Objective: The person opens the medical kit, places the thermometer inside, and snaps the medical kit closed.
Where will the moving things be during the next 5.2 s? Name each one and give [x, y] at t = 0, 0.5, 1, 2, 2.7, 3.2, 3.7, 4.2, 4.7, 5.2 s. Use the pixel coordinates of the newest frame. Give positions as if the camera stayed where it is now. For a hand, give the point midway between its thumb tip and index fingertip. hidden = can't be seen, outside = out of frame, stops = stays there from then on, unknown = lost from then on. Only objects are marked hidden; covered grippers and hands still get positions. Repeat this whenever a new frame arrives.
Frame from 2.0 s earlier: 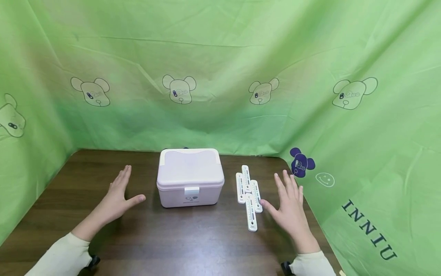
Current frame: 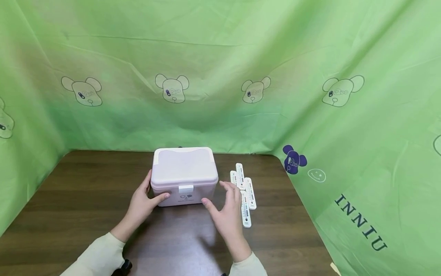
right hand: [223, 190] [208, 193] [199, 192] [196, 189] [197, 188] [198, 188] [202, 193] [202, 197] [213, 194] [228, 179]

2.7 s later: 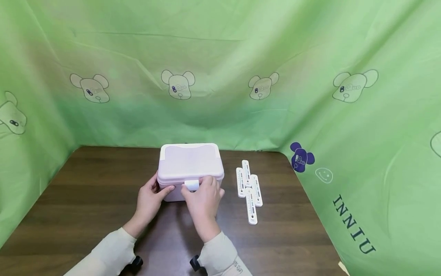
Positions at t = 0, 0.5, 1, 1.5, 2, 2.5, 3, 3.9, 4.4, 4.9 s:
left hand: [180, 177] [181, 177] [180, 178] [180, 178] [178, 179] [177, 176] [177, 177] [174, 131] [176, 114] [178, 135]
right hand: [203, 185] [204, 185] [208, 191] [208, 194] [219, 192] [234, 177] [234, 178] [236, 132] [234, 119] [227, 135]

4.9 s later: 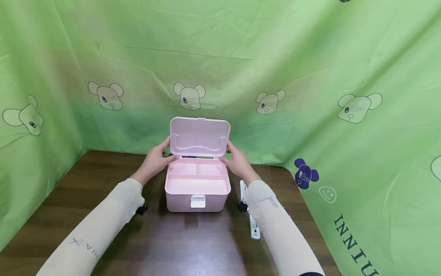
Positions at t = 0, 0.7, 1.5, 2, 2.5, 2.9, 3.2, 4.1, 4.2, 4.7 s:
left hand: [186, 144] [186, 151] [186, 157] [186, 159] [185, 160] [185, 165] [183, 172] [186, 188] stops
right hand: [234, 146] [234, 155] [236, 162] [236, 164] [234, 165] [237, 168] [244, 174] [269, 202] [271, 206] [271, 216]

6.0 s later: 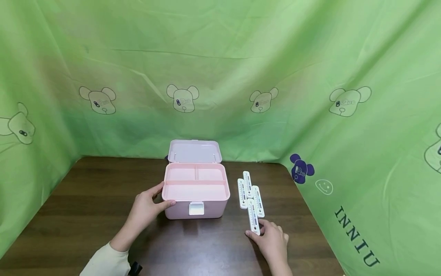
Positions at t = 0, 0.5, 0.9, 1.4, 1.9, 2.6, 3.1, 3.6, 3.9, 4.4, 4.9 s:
thermometer in white case: [253, 217] [255, 216] [257, 212] [259, 193] [257, 180] [241, 181] [228, 188] [223, 190] [220, 191] [210, 194] [202, 194]
right hand: [264, 226] [271, 227] [276, 223] [280, 202] [280, 185] [265, 181] [249, 184] [242, 187] [241, 189] [235, 193] [228, 192]

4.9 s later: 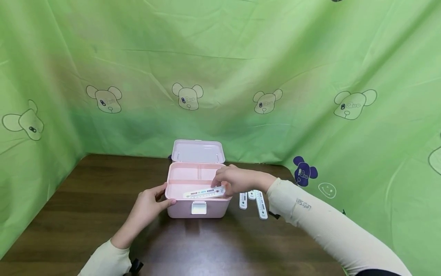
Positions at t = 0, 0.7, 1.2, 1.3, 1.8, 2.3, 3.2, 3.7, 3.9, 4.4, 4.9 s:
thermometer in white case: [205, 193] [194, 195] [189, 195] stops
right hand: [231, 192] [223, 193] [218, 194] [218, 195] [217, 196] [223, 181] [258, 178] [270, 188] [273, 193] [274, 201] [276, 208]

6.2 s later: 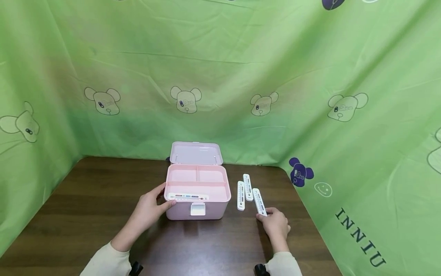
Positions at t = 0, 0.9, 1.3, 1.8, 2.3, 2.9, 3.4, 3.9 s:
thermometer in white case: [260, 203] [265, 188] [263, 182] [255, 176] [248, 181] [235, 181] [224, 182] [219, 183]
right hand: [274, 212] [284, 197] [282, 189] [278, 181] [270, 182] [256, 180] [245, 180] [241, 180]

